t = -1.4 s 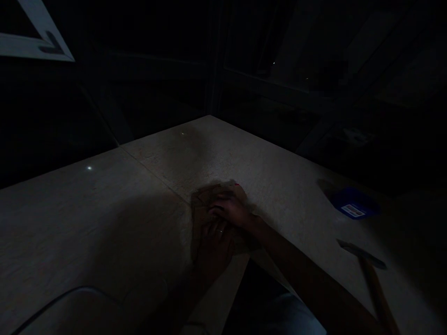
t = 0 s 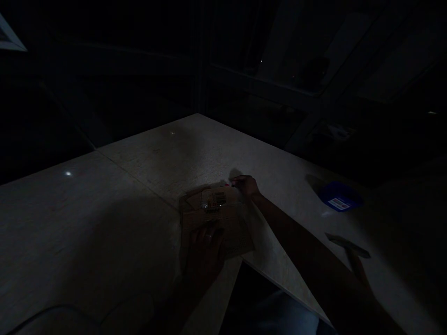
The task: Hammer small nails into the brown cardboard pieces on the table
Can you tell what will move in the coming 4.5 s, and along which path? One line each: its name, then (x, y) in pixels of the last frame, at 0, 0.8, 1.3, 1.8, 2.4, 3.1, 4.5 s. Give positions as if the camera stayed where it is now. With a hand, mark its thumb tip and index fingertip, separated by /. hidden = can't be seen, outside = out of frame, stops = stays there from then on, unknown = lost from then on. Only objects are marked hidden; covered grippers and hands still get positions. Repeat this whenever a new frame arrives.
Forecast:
right hand: (233, 181)/(233, 182) (209, 216)/(204, 216) (212, 213)/(202, 216) (235, 183)/(233, 184) (211, 214)/(209, 208) (215, 216)/(205, 218) (236, 183)/(234, 182)

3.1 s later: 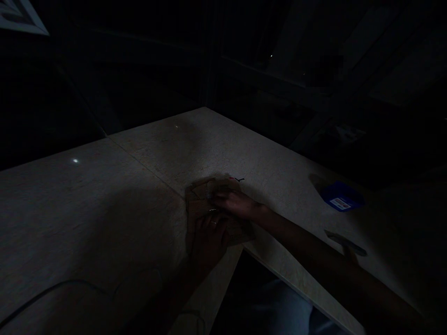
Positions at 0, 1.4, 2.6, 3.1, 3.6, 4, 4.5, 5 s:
printed brown cardboard piece with clear tape: (219, 204) (219, 204) (219, 204) (219, 204) (223, 205) (227, 204) (229, 203) (232, 202)
left hand: (225, 228)/(229, 221) (224, 229)/(227, 221) (224, 230)/(229, 221) (224, 229)/(228, 222) (228, 229)/(228, 220) (236, 241)/(227, 214) (231, 237)/(228, 215) (231, 235)/(229, 214)
right hand: (219, 206)/(209, 207) (240, 177)/(238, 176) (223, 211)/(217, 214) (245, 172)/(244, 173) (238, 179)/(235, 181) (233, 199)/(234, 194) (231, 199)/(232, 192) (235, 196)/(234, 191)

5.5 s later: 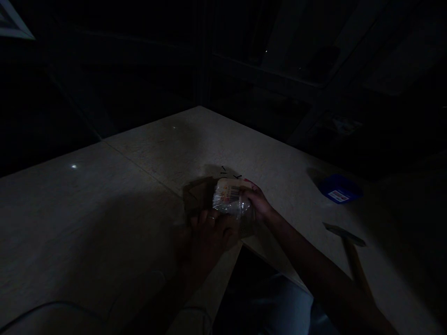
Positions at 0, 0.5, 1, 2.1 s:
printed brown cardboard piece with clear tape: (233, 199) (240, 205) (246, 211) (213, 218)
plain brown cardboard piece: (207, 231) (198, 238) (195, 214) (193, 214)
left hand: (230, 228)/(229, 218) (204, 206)/(202, 209) (180, 192)/(180, 190) (207, 202)/(195, 184)

